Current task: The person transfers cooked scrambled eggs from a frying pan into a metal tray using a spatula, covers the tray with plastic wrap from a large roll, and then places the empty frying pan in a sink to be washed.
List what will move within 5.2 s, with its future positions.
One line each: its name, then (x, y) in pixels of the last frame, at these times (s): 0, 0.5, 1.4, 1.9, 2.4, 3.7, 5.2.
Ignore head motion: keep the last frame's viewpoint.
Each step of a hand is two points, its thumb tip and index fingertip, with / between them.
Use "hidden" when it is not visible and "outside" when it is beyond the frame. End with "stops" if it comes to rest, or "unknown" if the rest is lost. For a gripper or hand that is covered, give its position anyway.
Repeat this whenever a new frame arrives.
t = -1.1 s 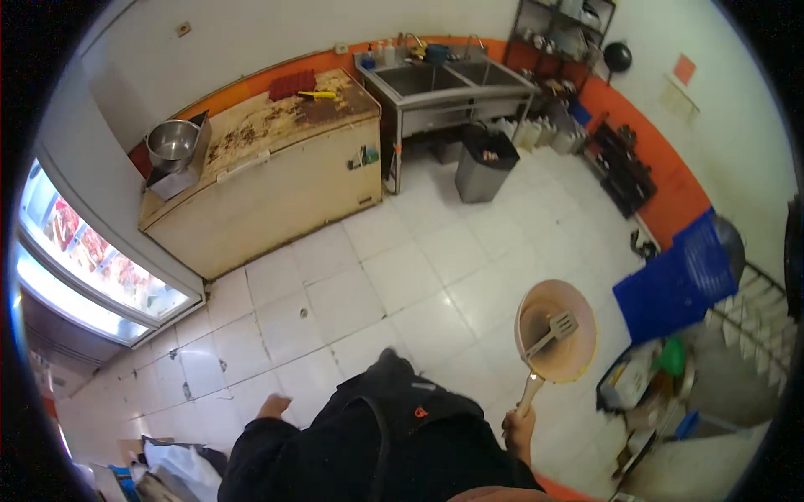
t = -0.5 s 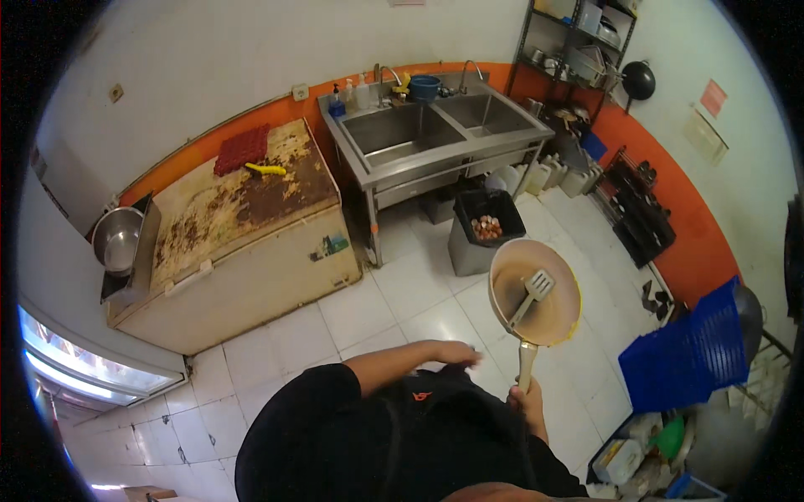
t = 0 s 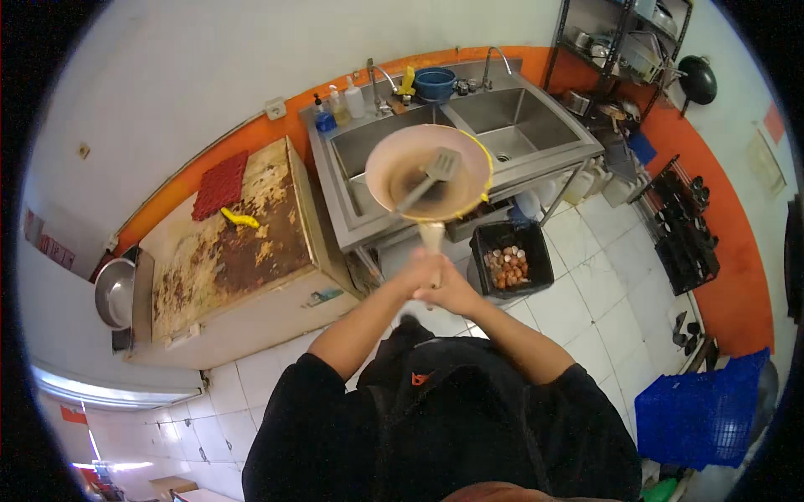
beige frying pan: (428, 174) (393, 162) (417, 199) (411, 181) stops
gray slotted spatula: (430, 179) (390, 163) (414, 200) (410, 191) (405, 181) stops
yellow sponges: (407, 83) (407, 83) (407, 83) (407, 83) (410, 74) (474, 125) (474, 125)
small blue bucket: (433, 84) (433, 84) (433, 84) (433, 84) (433, 84) (435, 100) (477, 122)
blue dish soap bottle: (324, 119) (324, 119) (324, 119) (324, 119) (324, 119) (319, 135) (404, 129)
black soap pump with tube: (317, 100) (317, 100) (317, 100) (317, 100) (317, 100) (306, 115) (413, 83)
left hand: (446, 257)/(445, 266) (380, 204)/(382, 204) (397, 226)/(388, 225) (402, 109)/(394, 112) (383, 118)/(381, 122) (313, 133)/(295, 131) (416, 147)/(397, 125)
right hand: (421, 294)/(426, 266) (531, 326)/(537, 330) (422, 125)/(419, 116) (405, 148)/(397, 143) (408, 83)/(406, 80) (451, 97)/(453, 99) (409, 128)/(413, 117)

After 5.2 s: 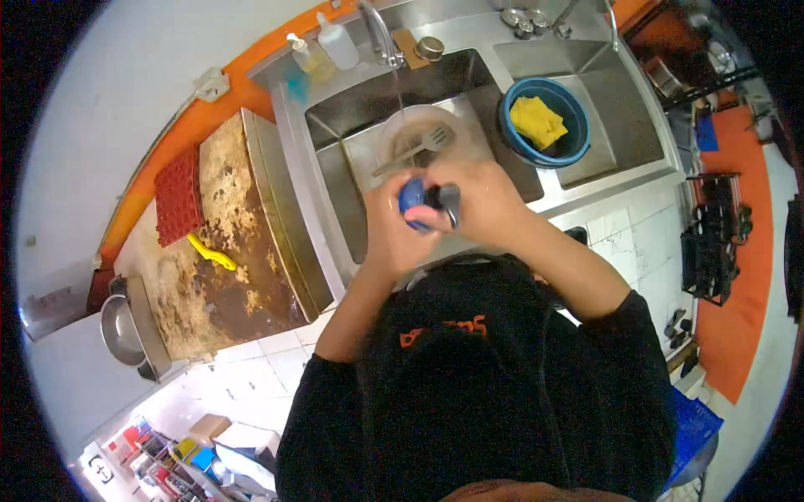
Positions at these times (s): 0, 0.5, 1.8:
blue dish soap bottle: (417, 203) (383, 339) (519, 119)
black soap pump with tube: (446, 201) (396, 383) (665, 136)
left hand: (438, 217)/(404, 173) (406, 348)/(432, 287) (505, 137)/(491, 108)
right hand: (427, 210)/(436, 179) (428, 359)/(405, 331) (642, 133)/(644, 122)

